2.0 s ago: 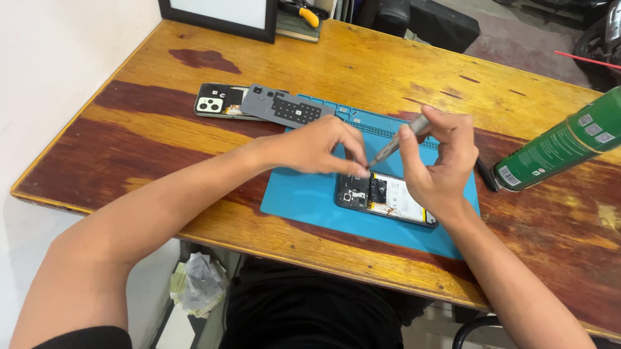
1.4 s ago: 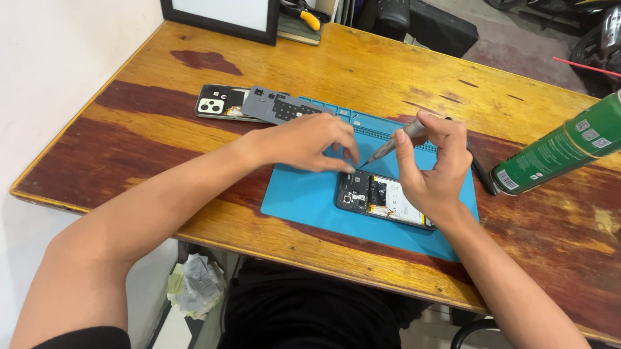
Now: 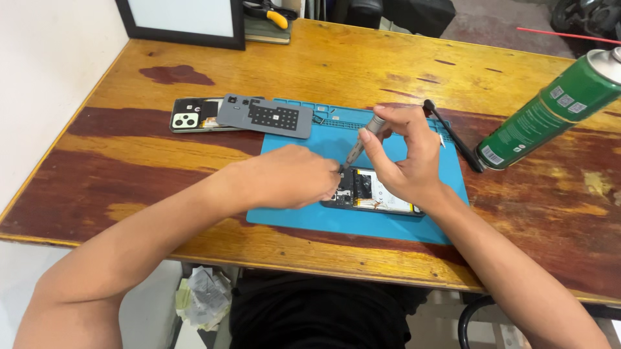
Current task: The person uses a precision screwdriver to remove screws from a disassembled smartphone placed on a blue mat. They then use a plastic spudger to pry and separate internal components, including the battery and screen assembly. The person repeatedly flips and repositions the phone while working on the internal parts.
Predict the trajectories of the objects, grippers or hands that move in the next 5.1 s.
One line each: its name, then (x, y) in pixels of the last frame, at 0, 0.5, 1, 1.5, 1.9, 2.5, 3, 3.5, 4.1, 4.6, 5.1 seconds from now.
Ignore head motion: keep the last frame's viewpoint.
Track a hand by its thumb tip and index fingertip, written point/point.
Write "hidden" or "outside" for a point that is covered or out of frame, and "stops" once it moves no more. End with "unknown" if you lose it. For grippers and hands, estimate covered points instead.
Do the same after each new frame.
silver precision screwdriver: (364, 141) (363, 140) (358, 162) (358, 163) (361, 162) (363, 182) (365, 176) (367, 173) (369, 165) (380, 145) (384, 143)
left hand: (321, 195)/(317, 192) (313, 151)/(314, 148) (329, 153)/(329, 149) (347, 147)/(341, 158) (347, 147)/(342, 162) (344, 138)/(318, 166) (348, 166)/(361, 177) (356, 158)/(351, 169) (353, 169)/(328, 173) (341, 199)/(347, 190) (340, 213)/(353, 189)
right hand: (364, 133)/(379, 112) (361, 132)/(375, 112) (353, 154)/(355, 134) (344, 162)/(363, 150) (344, 164)/(370, 151) (362, 159)/(386, 175) (366, 150)/(386, 168) (369, 146)/(390, 165) (358, 156)/(386, 163) (371, 130)/(392, 122) (378, 124)/(395, 116)

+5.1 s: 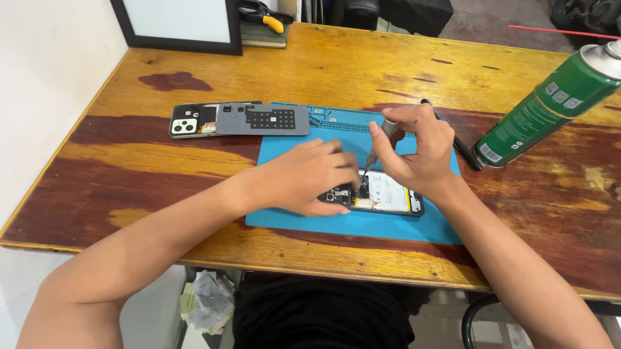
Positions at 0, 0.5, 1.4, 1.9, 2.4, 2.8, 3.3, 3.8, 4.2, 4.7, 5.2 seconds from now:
silver precision screwdriver: (380, 142) (395, 130) (444, 95) (423, 104) (420, 107) (406, 114) (399, 120) (399, 119) (402, 118) (403, 117) (411, 111)
left hand: (339, 214)/(351, 189) (341, 205)/(349, 167) (335, 197)/(336, 181) (327, 217)/(333, 191) (326, 216)/(341, 149) (325, 217)/(332, 174) (338, 215)/(333, 177) (326, 174)/(335, 164) (333, 173)/(335, 163) (338, 177)/(335, 172) (333, 172)/(332, 169)
right hand: (374, 124)/(390, 116) (395, 103)/(414, 96) (461, 62)/(482, 65) (432, 73)/(451, 75) (429, 74)/(448, 74) (411, 86)/(430, 77) (400, 94)/(420, 84) (403, 92)/(422, 84) (406, 90)/(425, 87) (404, 91)/(425, 85) (413, 82)/(434, 75)

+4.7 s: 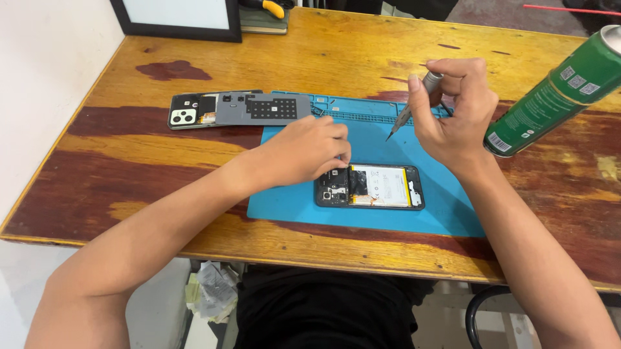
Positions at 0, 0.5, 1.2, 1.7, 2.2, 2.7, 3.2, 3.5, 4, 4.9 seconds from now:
silver precision screwdriver: (412, 106) (421, 98) (437, 127) (434, 130) stops
left hand: (343, 169)/(340, 164) (338, 163)/(337, 160) (336, 159)/(337, 155) (347, 166)/(344, 162) (345, 164)/(343, 161) (337, 159)/(339, 157) (336, 160)/(337, 156) (341, 160)/(341, 155) (345, 175)/(345, 163) (347, 161)/(345, 155)
right hand: (414, 77)/(437, 71) (424, 68)/(446, 59) (436, 112)/(451, 96) (429, 118)/(447, 104) (428, 118)/(447, 101) (427, 121)/(446, 103) (427, 119)/(448, 102) stops

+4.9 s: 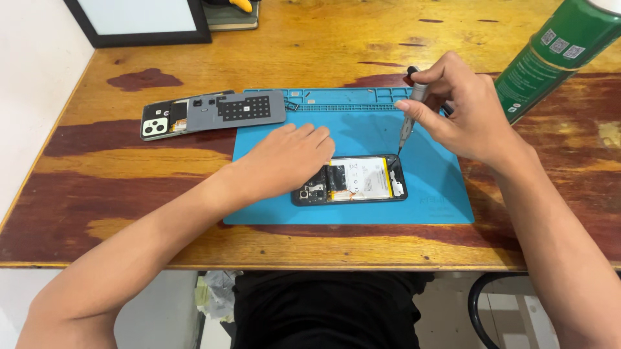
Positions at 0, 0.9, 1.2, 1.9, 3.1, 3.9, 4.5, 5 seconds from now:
left hand: (321, 160)/(319, 154) (321, 166)/(316, 161) (308, 157)/(310, 155) (292, 134)/(301, 131) (314, 140)/(305, 130) (387, 112)/(396, 116) (394, 103)/(404, 116) (358, 215)/(360, 144)
right hand: (404, 105)/(425, 82) (404, 104)/(425, 82) (405, 101)/(427, 81) (404, 101)/(425, 80) (391, 114)/(410, 95) (407, 111)/(422, 96) (411, 113)/(424, 105) (396, 120)/(407, 88)

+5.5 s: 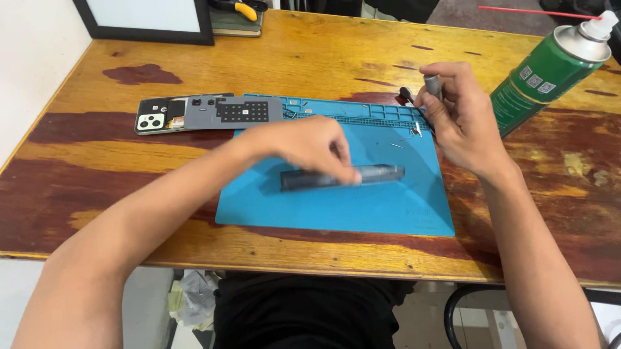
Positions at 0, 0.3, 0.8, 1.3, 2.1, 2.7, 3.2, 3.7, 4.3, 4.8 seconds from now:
silver precision screwdriver: (433, 95) (412, 102) (408, 128) (406, 158) (396, 157) (405, 149) (416, 134) (409, 134) (408, 125) (406, 126)
opened smartphone with exposed white battery: (343, 176) (333, 143) (337, 151) (342, 188) (346, 193) (345, 196) (348, 193) (328, 126) (338, 131) (328, 149)
left hand: (353, 185)/(339, 179) (351, 121)/(347, 136) (354, 141)/(336, 140) (357, 208)/(329, 176) (354, 229)/(327, 179) (356, 229)/(323, 172) (355, 223)/(336, 183) (331, 128)/(332, 124) (337, 143)/(348, 114) (332, 159)/(347, 126)
right hand: (425, 97)/(427, 72) (405, 113)/(399, 86) (379, 151)/(380, 120) (395, 199)/(383, 161) (383, 168)/(377, 159) (388, 160)/(382, 150) (394, 142)/(391, 133) (401, 141)/(379, 98) (391, 129)/(385, 101) (381, 131)/(376, 121)

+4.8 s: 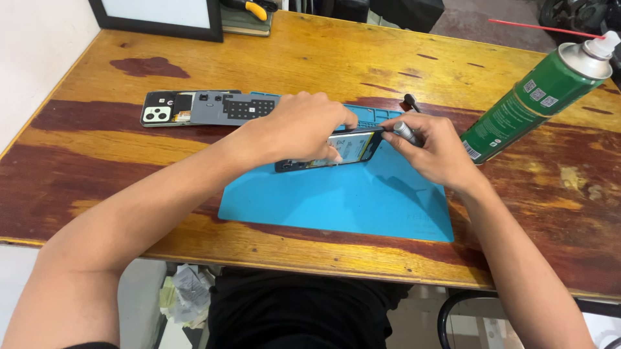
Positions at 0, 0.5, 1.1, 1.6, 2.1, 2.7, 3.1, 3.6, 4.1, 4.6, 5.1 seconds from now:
silver precision screwdriver: (408, 134) (406, 122) (393, 134) (387, 135) (384, 136) (384, 138) (378, 135) (379, 132) (426, 110) (399, 154) (416, 125)
opened smartphone with exposed white battery: (331, 151) (316, 167) (310, 188) (312, 190) (311, 188) (312, 187) (312, 186) (311, 184) (328, 121) (336, 107) (342, 113)
left hand: (335, 161)/(352, 130) (327, 177)/(333, 161) (311, 200)/(341, 173) (314, 200)/(351, 167) (314, 199)/(349, 164) (316, 199)/(354, 163) (312, 195)/(348, 160) (313, 196)/(351, 159) (329, 114)/(348, 111) (336, 112)/(348, 106) (330, 122)/(351, 103)
right hand: (384, 137)/(380, 127) (403, 138)/(389, 97) (382, 133)/(416, 110) (376, 138)/(403, 110) (372, 134)/(403, 113) (372, 135)/(404, 115) (362, 154)/(392, 115) (370, 138)/(398, 111) (416, 110)/(440, 77) (387, 160)/(373, 111) (396, 123)/(400, 108)

